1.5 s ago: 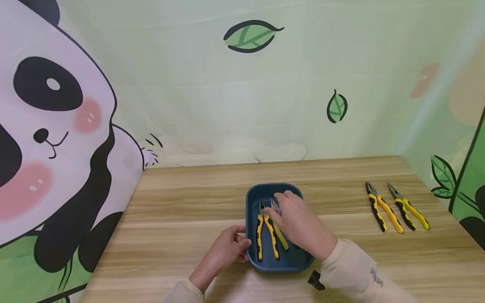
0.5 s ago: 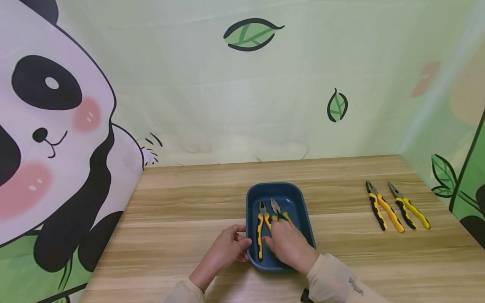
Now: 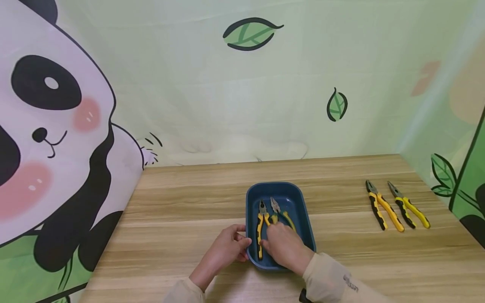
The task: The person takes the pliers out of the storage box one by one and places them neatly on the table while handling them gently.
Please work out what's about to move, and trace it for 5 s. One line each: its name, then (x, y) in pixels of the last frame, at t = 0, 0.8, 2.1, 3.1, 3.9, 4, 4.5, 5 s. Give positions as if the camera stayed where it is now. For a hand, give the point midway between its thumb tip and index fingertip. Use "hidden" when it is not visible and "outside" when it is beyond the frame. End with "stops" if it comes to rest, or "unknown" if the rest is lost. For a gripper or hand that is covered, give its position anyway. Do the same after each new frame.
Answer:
yellow and black pliers: (264, 223) (262, 222) (261, 222) (270, 223) (271, 221) (272, 221) (274, 219) (275, 215)
right hand: (262, 235) (259, 241) (257, 240) (262, 219) (262, 211) (262, 209) (263, 208) (266, 208)

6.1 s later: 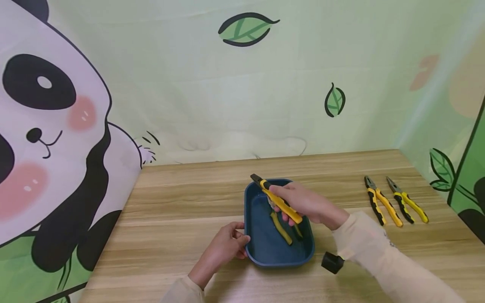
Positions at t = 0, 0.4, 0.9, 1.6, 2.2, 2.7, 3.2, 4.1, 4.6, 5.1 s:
yellow and black pliers: (274, 197) (278, 189) (282, 178) (281, 173) (280, 178) (278, 183) (278, 186) (289, 184) (297, 182) (309, 182)
right hand: (267, 196) (271, 189) (273, 179) (275, 181) (276, 180) (274, 187) (274, 188) (285, 188) (293, 187) (303, 187)

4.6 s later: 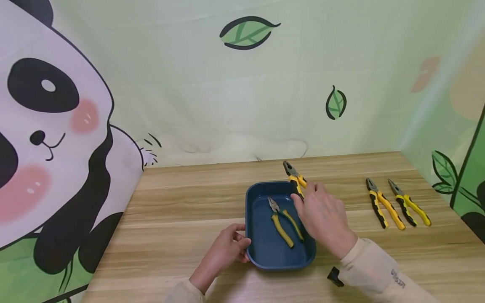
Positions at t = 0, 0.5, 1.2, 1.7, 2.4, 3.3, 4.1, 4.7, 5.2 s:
yellow and black pliers: (299, 184) (310, 185) (326, 185) (340, 186) (351, 185) (362, 185) (357, 188) (356, 192) (353, 195)
right hand: (294, 189) (304, 189) (318, 189) (331, 191) (342, 190) (351, 190) (347, 193) (345, 196) (344, 197)

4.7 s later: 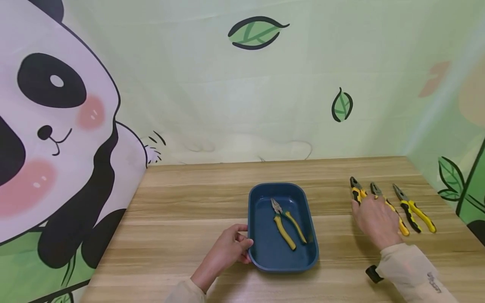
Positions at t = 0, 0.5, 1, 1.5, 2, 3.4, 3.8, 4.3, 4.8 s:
right hand: (349, 200) (347, 201) (347, 201) (345, 204) (345, 201) (344, 208) stops

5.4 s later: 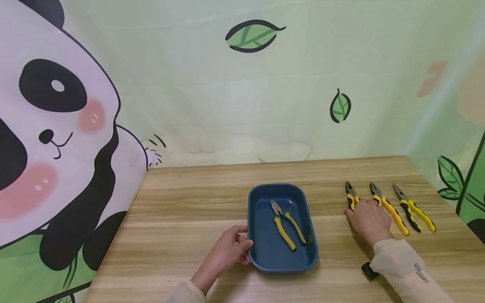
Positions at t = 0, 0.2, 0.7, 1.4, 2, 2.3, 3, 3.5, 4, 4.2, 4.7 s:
right hand: (342, 209) (342, 211) (342, 207) (339, 183) (344, 167) (348, 156) (347, 146) (335, 152) (314, 159) unknown

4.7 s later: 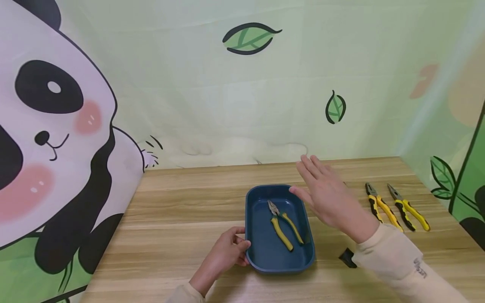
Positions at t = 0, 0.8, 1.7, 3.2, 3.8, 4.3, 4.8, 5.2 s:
right hand: (288, 175) (273, 188) (274, 204) (275, 220) (275, 224) (275, 225) (274, 226) (275, 230)

